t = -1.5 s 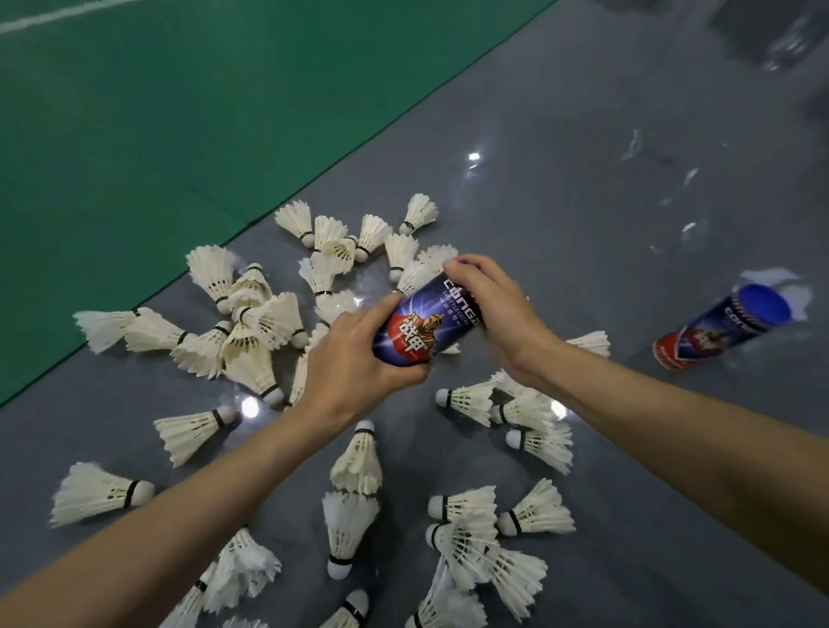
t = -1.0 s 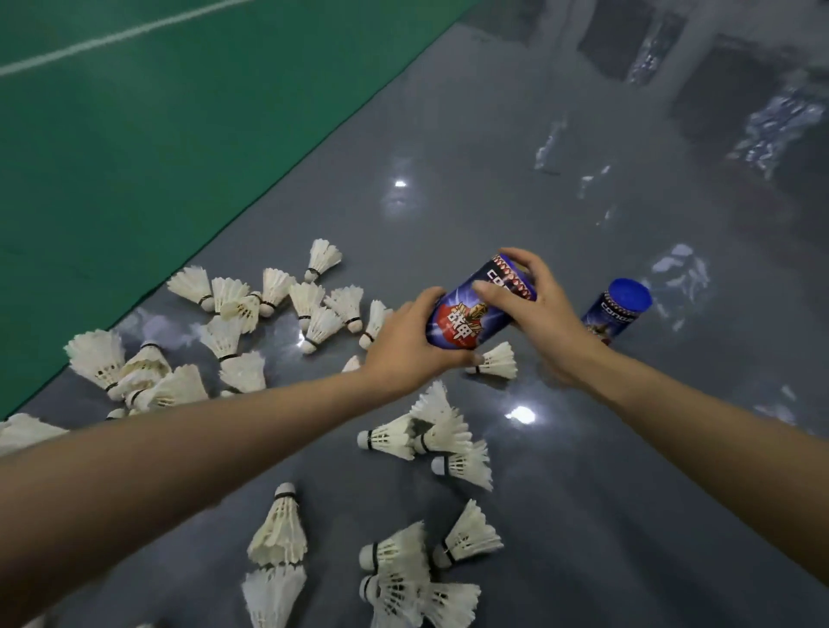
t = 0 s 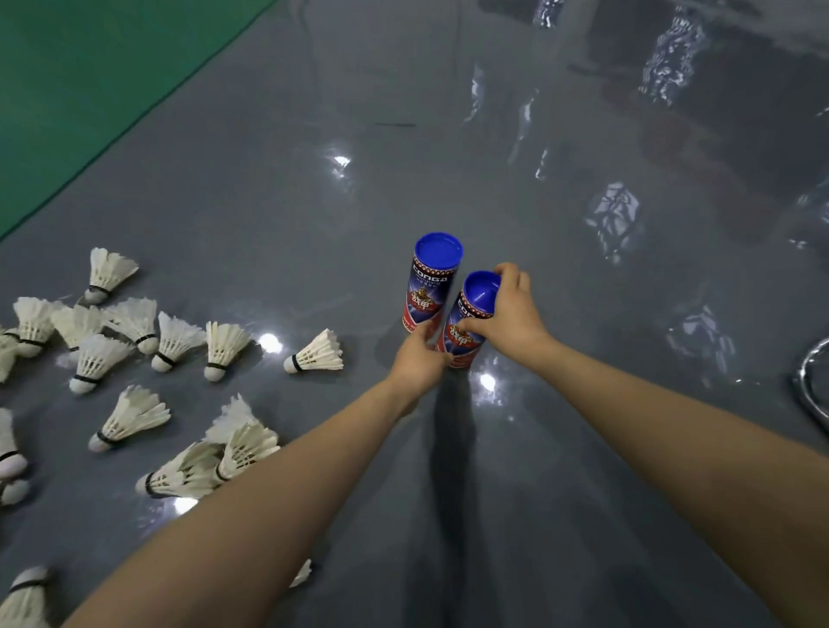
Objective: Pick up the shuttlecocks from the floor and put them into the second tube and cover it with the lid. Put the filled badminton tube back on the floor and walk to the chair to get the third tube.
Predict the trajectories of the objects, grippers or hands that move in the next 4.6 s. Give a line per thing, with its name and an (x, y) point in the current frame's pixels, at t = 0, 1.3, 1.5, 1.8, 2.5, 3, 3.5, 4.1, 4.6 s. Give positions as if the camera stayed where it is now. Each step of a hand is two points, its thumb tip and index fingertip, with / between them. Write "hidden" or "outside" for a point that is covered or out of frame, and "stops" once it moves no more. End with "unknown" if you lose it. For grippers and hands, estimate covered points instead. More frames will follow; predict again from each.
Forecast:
blue and red shuttlecock tube: (469, 319) (453, 337) stops

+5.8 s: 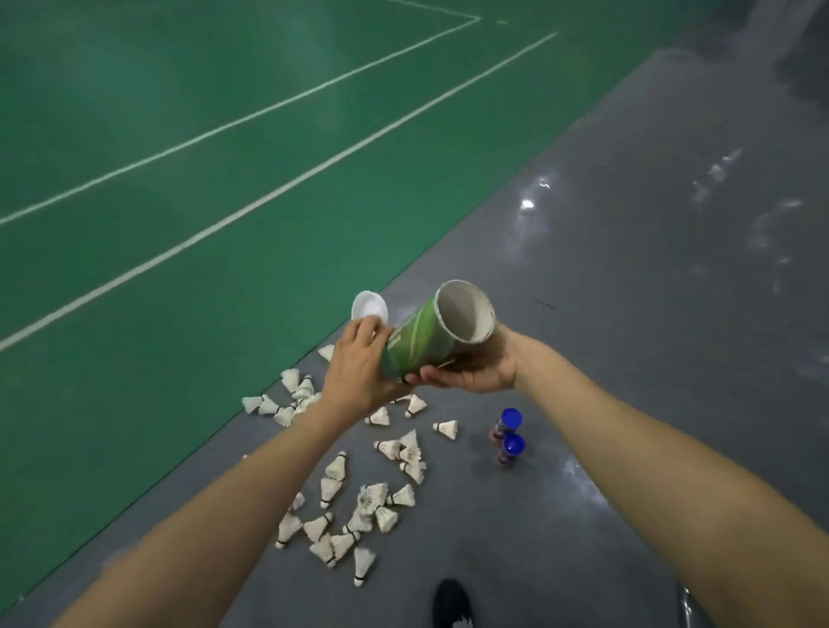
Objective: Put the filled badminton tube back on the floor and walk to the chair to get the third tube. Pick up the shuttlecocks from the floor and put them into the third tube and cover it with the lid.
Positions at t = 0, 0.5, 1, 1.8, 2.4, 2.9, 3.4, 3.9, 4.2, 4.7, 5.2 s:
green shuttlecock tube: (434, 333) (297, 378) (271, 401) (299, 414) (286, 437) (283, 438) (284, 453) (274, 446) (275, 442) (253, 448) (245, 460)
white plastic lid: (369, 308) (279, 343) (245, 369) (345, 442) (346, 449) stops
white feather shuttlecock: (387, 448) (387, 448) (387, 448) (387, 448) (387, 448) (387, 448) (383, 449) (337, 415) (323, 417) (324, 415) (329, 438)
left hand: (412, 395)/(389, 339) (298, 402)/(291, 368) (253, 419)/(266, 388) (300, 428)/(303, 400) (289, 448)/(290, 420) (289, 449)/(287, 423) (300, 463)/(302, 435) (289, 460)/(283, 428) (286, 457)/(282, 427) (266, 459)/(261, 430) (258, 468)/(247, 444)
right hand: (428, 334)/(409, 359) (317, 346)/(305, 348) (252, 394)/(272, 376) (353, 445)/(354, 441) (362, 419)/(361, 409) (363, 425)/(368, 407) (383, 459)/(386, 441) (337, 424)/(333, 410) (322, 424)/(317, 409) (327, 419)/(322, 408) (332, 443)/(327, 433)

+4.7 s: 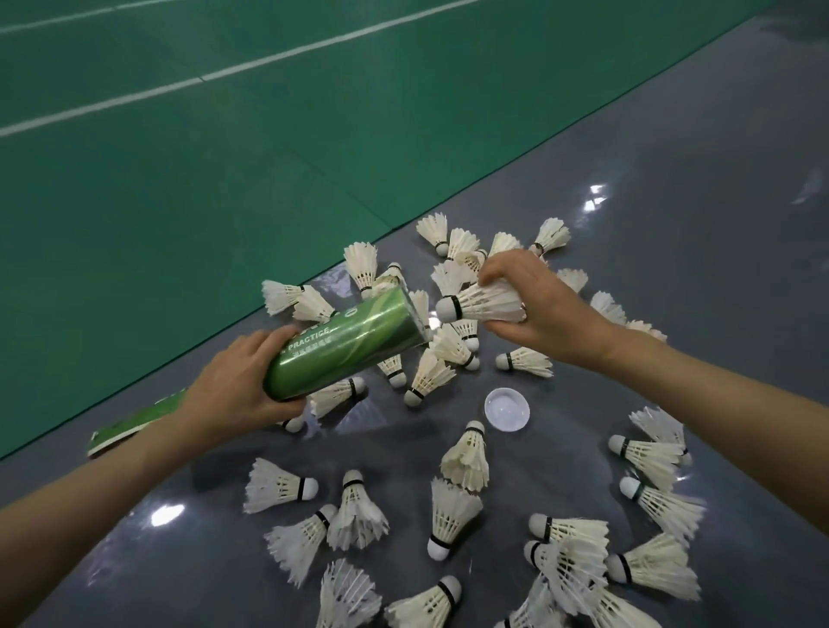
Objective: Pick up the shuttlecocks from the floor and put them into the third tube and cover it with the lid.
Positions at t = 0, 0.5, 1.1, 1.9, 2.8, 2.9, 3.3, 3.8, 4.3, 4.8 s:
green shuttlecock tube: (275, 370) (252, 401) (246, 416) (255, 402) (266, 411) (268, 410) (305, 390) (232, 415) (285, 390) (298, 391)
white feather shuttlecock: (483, 304) (450, 384) (466, 403) stops
white feather shuttlecock: (429, 377) (429, 377) (403, 365) (403, 299) (488, 337) (495, 337) (536, 324) (457, 371) (470, 373) (470, 373)
white feather shuttlecock: (465, 330) (465, 330) (465, 330) (465, 330) (465, 330) (465, 330) (465, 330) (465, 330) (461, 322) (456, 280)
left hand: (308, 405)/(300, 330) (282, 427)/(263, 364) (276, 444)/(263, 385) (288, 436)/(278, 367) (306, 430)/(300, 363) (306, 429)/(300, 364) (345, 413)/(333, 350) (294, 433)/(272, 365) (329, 414)/(312, 346) (326, 419)/(310, 351)
right hand: (487, 320)/(482, 284) (455, 397)/(444, 372) (414, 374)/(417, 369) (419, 317)/(423, 310) (501, 348)/(503, 337) (511, 343)/(512, 335) (554, 301)/(562, 302) (448, 338)/(465, 364) (474, 324)/(460, 295) (472, 276)/(485, 276)

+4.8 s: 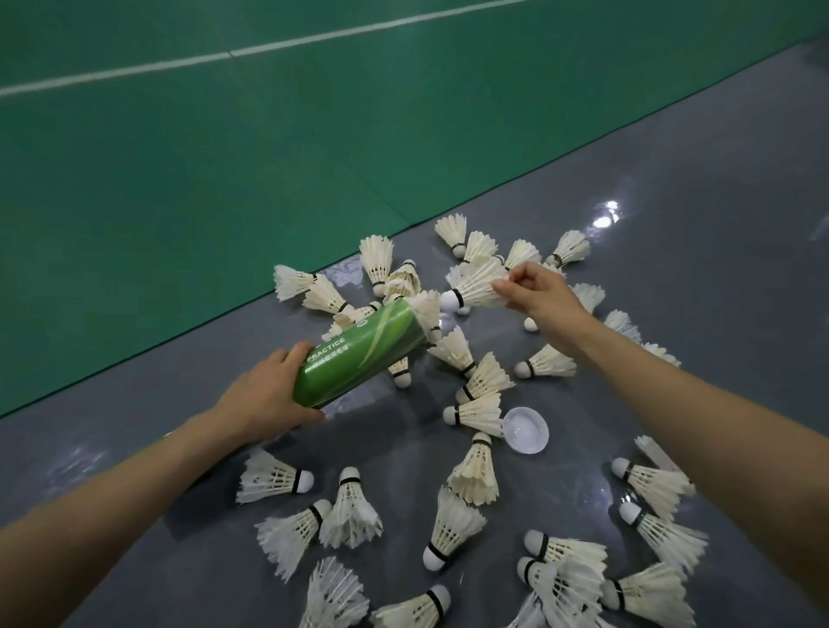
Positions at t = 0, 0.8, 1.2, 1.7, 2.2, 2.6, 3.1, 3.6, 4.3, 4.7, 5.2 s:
green shuttlecock tube: (304, 382) (295, 388) (308, 377) (308, 370) (304, 377) (304, 391) (273, 394) (279, 391) (316, 383) (298, 400) (274, 398)
white feather shuttlecock: (461, 282) (461, 282) (461, 282) (455, 291) (470, 273) (423, 300) hidden hidden hidden hidden hidden
white feather shuttlecock: (417, 308) (417, 308) (417, 308) (417, 308) (417, 308) (417, 308) (417, 308) (440, 301) (467, 290) (496, 302) (496, 302)
left hand: (330, 413)/(320, 343) (342, 404)/(334, 336) (334, 400)/(319, 340) (339, 393)/(325, 332) (341, 406)/(331, 331) (342, 425)/(333, 347) (300, 419)/(286, 357) (303, 415)/(287, 354) (341, 418)/(333, 340) (335, 429)/(330, 350) (316, 420)/(306, 352)
right hand: (491, 284)/(505, 285) (418, 290)/(389, 333) (477, 302)/(475, 284) (467, 287)/(466, 293) (483, 288)/(479, 285) (429, 276)/(390, 327) (433, 310)/(428, 311) (436, 303)/(437, 294) (480, 312)/(470, 255) (441, 317)/(406, 338) (410, 291)/(386, 334)

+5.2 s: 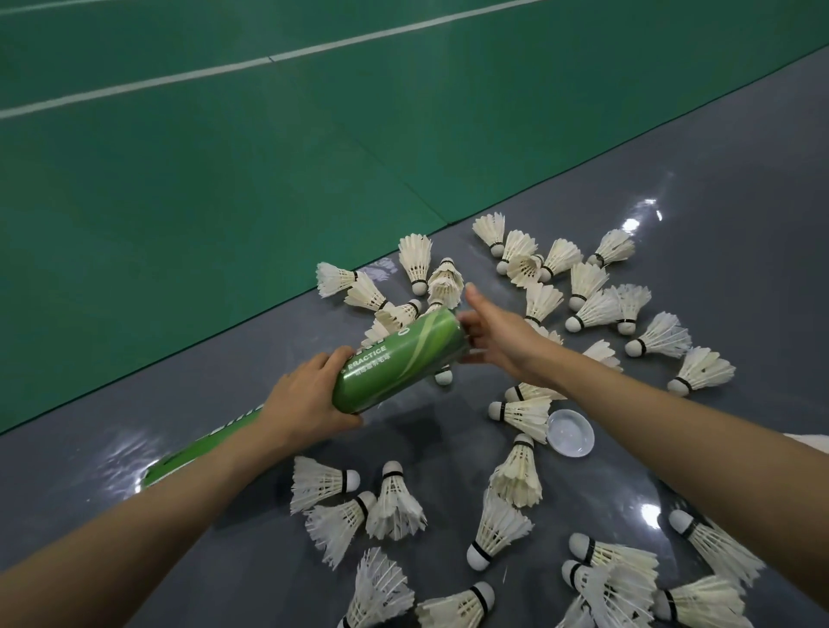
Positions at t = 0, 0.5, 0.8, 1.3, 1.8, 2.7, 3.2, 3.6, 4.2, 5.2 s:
green shuttlecock tube: (326, 392) (290, 372) (287, 370) (304, 377) (332, 380) (297, 412) (306, 407) (323, 391) (342, 401) (322, 435)
white feather shuttlecock: hidden (402, 316) (398, 306) (504, 286) (511, 349) (494, 389) stops
white feather shuttlecock: (394, 504) (394, 504) (394, 504) (394, 504) (394, 504) (392, 464) (494, 331) (463, 329) hidden hidden
left hand: (366, 416)/(357, 348) (315, 396)/(295, 339) (315, 395)/(296, 339) (351, 393)/(335, 329) (369, 404)/(365, 337) (319, 445)/(306, 369) (339, 439)/(340, 361) (353, 424)/(348, 350) (379, 435)/(387, 356) (367, 469)/(375, 389)
right hand: (462, 290)/(436, 332) (393, 322)/(388, 315) (403, 315)/(403, 302) (526, 281)/(500, 284) (524, 336)/(515, 348) (419, 461)/(379, 427) (520, 346)/(520, 309) (491, 321)/(463, 310) (482, 434)/(451, 408) (504, 556)/(489, 534)

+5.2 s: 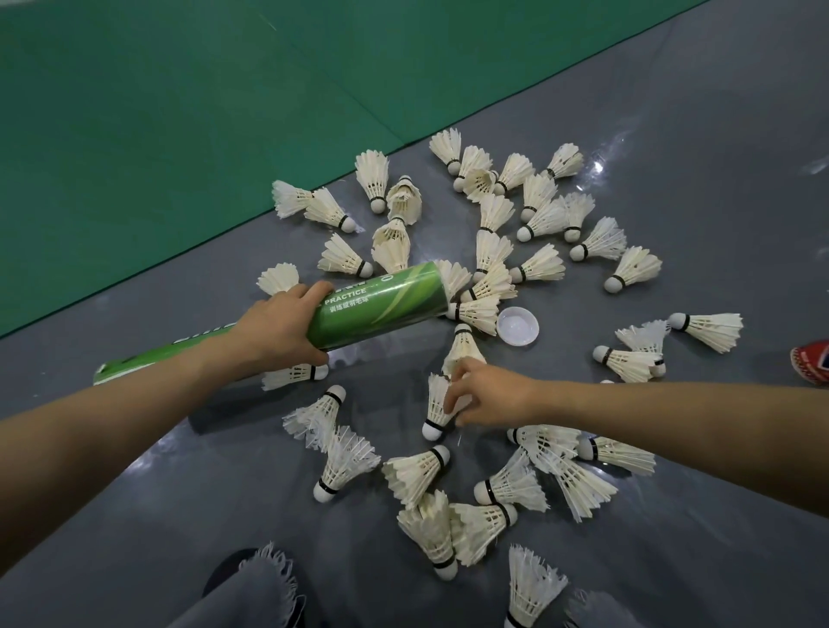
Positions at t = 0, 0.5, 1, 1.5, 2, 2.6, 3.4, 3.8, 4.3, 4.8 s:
green shuttlecock tube: (288, 326) (289, 306) (300, 301) (324, 283) (319, 276) (285, 308) (292, 284) (269, 298) (273, 301) (282, 303)
white feather shuttlecock: (451, 277) (451, 277) (451, 277) (451, 277) (451, 277) (446, 288) (454, 193) (465, 251) (443, 280) (443, 280)
white feather shuttlecock: (440, 405) (451, 243) (435, 236) hidden hidden hidden hidden hidden hidden hidden
cream feather shuttlecock: (462, 351) (445, 302) (398, 339) stops
left hand: (332, 354)/(336, 286) (315, 336)/(305, 267) (331, 328)/(325, 260) (351, 314)/(343, 245) (360, 301)/(356, 236) (327, 324)/(319, 263) (328, 309)/(320, 245) (317, 315)/(307, 254) (318, 320)/(307, 260) (327, 323)/(316, 266)
right hand: (456, 419)/(444, 406) (463, 270)/(455, 258) (440, 257)/(443, 230) (451, 262)/(424, 246) (455, 212)/(444, 209) (449, 291)/(450, 262) (463, 225)/(477, 206) (475, 256)/(480, 249) (479, 275)/(467, 270) (503, 294)/(529, 274)

